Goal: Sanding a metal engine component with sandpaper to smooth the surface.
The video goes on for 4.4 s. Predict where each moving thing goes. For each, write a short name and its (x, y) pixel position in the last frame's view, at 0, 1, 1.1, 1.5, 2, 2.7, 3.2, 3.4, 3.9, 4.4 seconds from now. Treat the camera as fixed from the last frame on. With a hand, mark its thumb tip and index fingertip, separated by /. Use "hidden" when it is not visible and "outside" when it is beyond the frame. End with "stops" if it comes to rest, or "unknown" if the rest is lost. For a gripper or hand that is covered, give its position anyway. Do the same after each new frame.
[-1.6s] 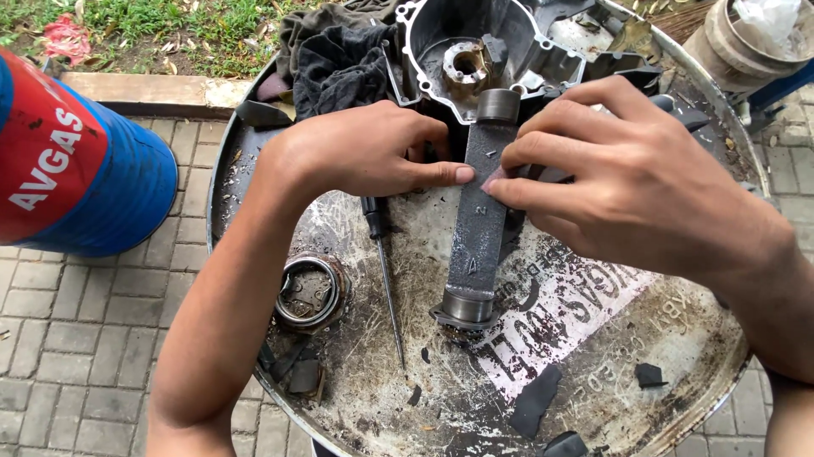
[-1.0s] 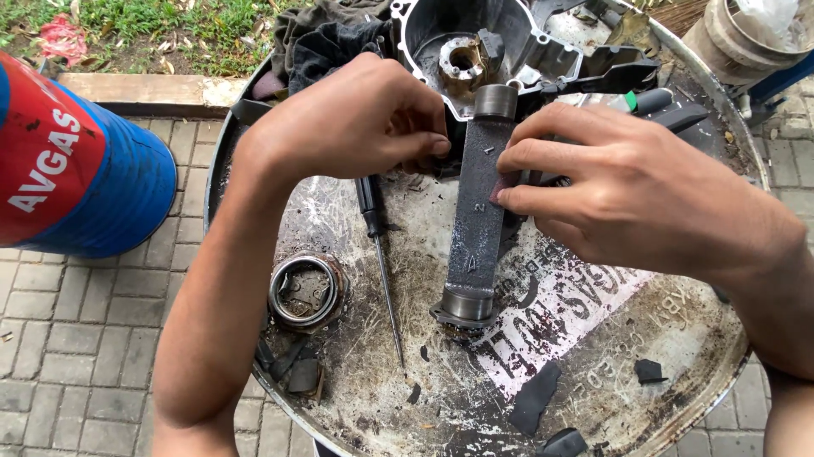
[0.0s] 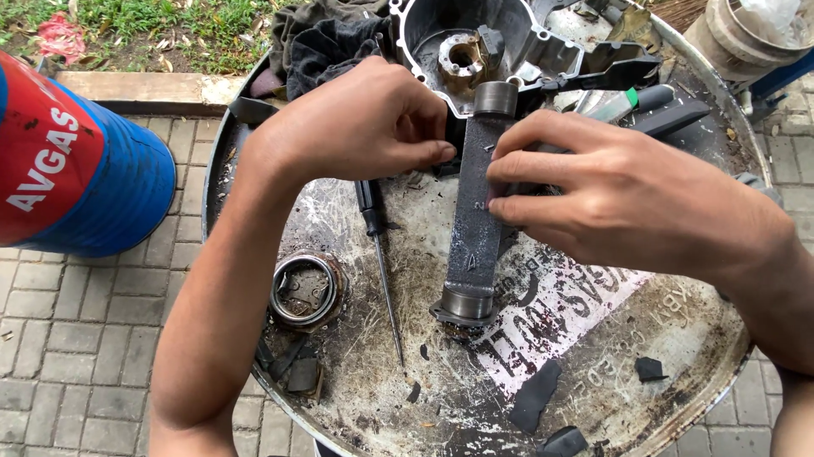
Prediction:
left hand: (450, 156)/(421, 158) (449, 156)/(432, 158) (451, 160)/(432, 160) (445, 149)/(422, 156) (451, 160)/(414, 160) (437, 169)/(430, 167) stops
right hand: (508, 220)/(500, 208) (507, 219)/(493, 208) (502, 214)/(493, 204) (499, 221)/(496, 212) (499, 216)/(492, 206) (492, 204)/(495, 201) (499, 220)/(490, 210) (498, 208)/(495, 204) (496, 211)/(491, 206) (499, 219)/(493, 213)

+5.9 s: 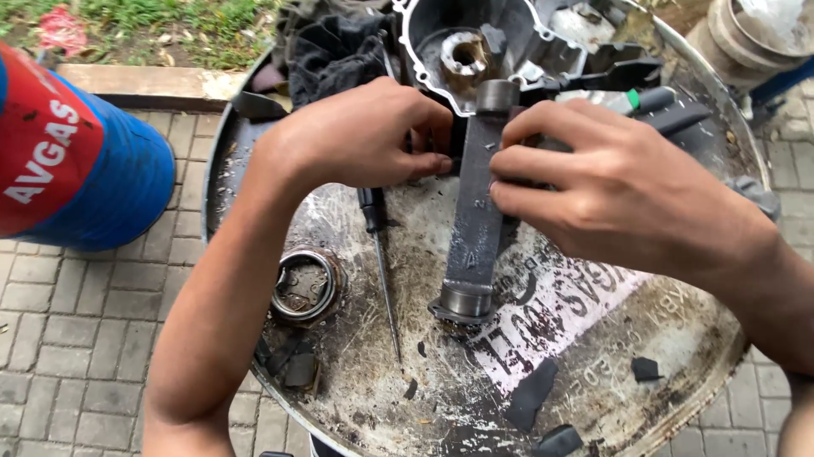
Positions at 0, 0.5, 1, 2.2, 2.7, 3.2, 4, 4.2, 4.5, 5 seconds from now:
small reddish-brown sandpaper piece: (500, 179) hidden hidden hidden hidden hidden (494, 177) (494, 180) (486, 174) (470, 163)
right hand: (500, 192)/(508, 194) (509, 214)/(496, 208) (514, 197)/(492, 188) (503, 194)/(481, 188) (494, 207)/(471, 193) (496, 225)/(467, 209) (515, 194)/(491, 187) (517, 211)/(485, 202) (499, 176)/(487, 165) (471, 207)/(463, 213)

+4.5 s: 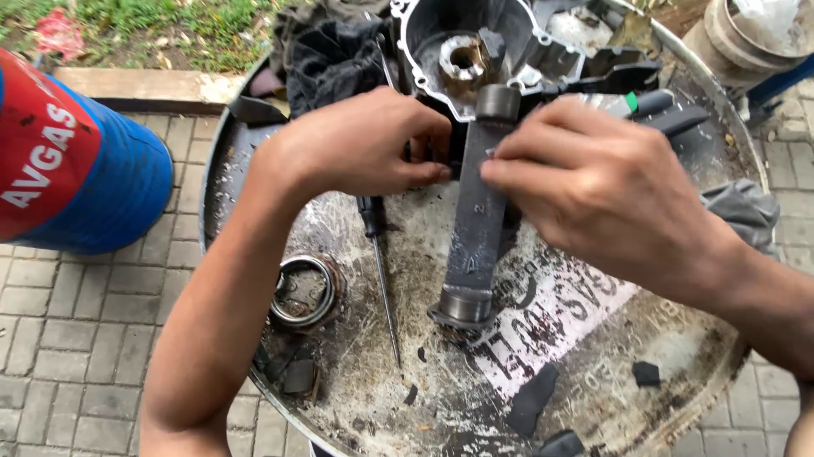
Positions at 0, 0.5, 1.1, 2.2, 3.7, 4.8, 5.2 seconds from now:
dark metal cylindrical shaft: (478, 209) (470, 205) (475, 194) (476, 233) (470, 190) (492, 196) (497, 189)
small reddish-brown sandpaper piece: (486, 176) (470, 165) (446, 230) (474, 193) (635, 47) (581, 79) (583, 81)
left hand: (444, 176)/(427, 170) (442, 174)/(425, 166) (442, 175)/(425, 168) (462, 167)/(429, 166) (515, 165)/(470, 112) (528, 163)/(488, 97) (535, 146)/(476, 83)
right hand: (499, 178)/(487, 167) (471, 210)/(463, 216) (468, 285)/(451, 289) (502, 209)/(471, 216) (599, 30)/(595, 35) (519, 85)/(536, 54) (524, 75)/(503, 48)

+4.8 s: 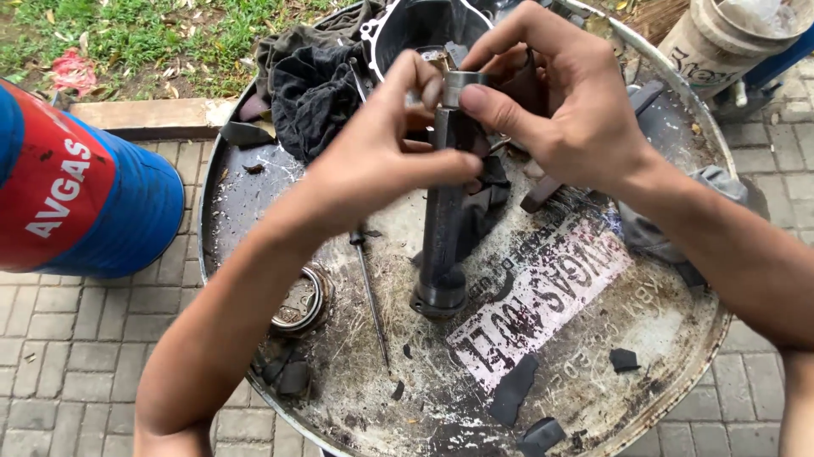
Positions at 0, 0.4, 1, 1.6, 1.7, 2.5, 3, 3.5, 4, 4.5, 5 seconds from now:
dark metal cylindrical shaft: (448, 197) (455, 190) (468, 187) (467, 202) (467, 202) (449, 205) (440, 202) stops
small reddish-brown sandpaper piece: (515, 86) (520, 88) (508, 93) (495, 108) (498, 107) (513, 88) (508, 72) (439, 85) (443, 170) (516, 27) (512, 39)
left hand: (476, 164)/(433, 108) (483, 149)/(427, 96) (484, 126)/(430, 107) (487, 198)/(419, 205) (493, 196)/(419, 211) (478, 208)/(454, 191) (444, 176)/(409, 201) (428, 112)/(402, 112) (425, 106)/(401, 104) (402, 130)/(406, 106) (396, 126)/(401, 105)
right hand: (461, 95)/(474, 67) (467, 86)/(447, 64) (452, 96)/(450, 74) (445, 116)/(452, 99) (445, 113)/(455, 99) (477, 93)/(489, 75) (488, 84)/(476, 70) (452, 96)/(444, 106) (449, 190)/(451, 187) (510, 37)/(528, 26) (505, 50)/(523, 32)

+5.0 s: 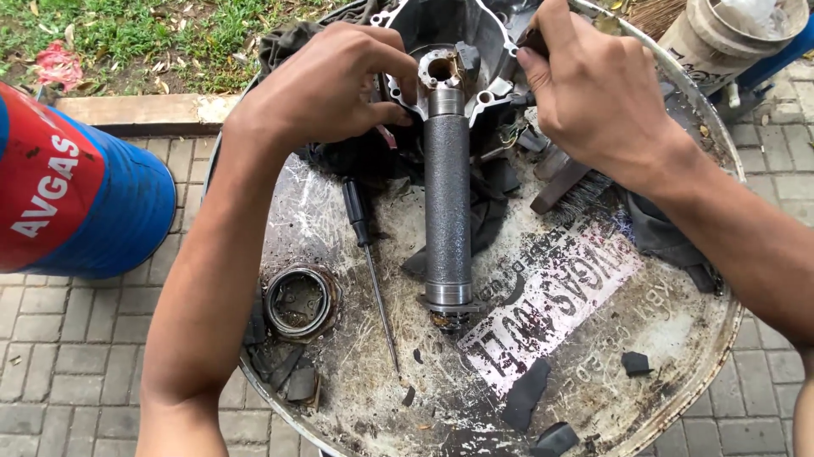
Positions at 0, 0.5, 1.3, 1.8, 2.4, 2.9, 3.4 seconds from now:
dark metal cylindrical shaft: (446, 206) (447, 207) (447, 186) (446, 212) (447, 210) (448, 209) (449, 194)
small reddish-brown sandpaper piece: (530, 41) (474, 104) (430, 233) (437, 169) (431, 161) (427, 166) (417, 242)
left hand: (409, 129)/(415, 107) (433, 146)/(429, 98) (436, 131)/(397, 129) (426, 127)/(414, 137) stops
right hand: (522, 52)/(542, 34) (499, 99)/(493, 113) (445, 307)/(442, 304) (441, 178)/(438, 191) (454, 150)/(437, 179) (447, 187)/(421, 195) (448, 302)/(433, 297)

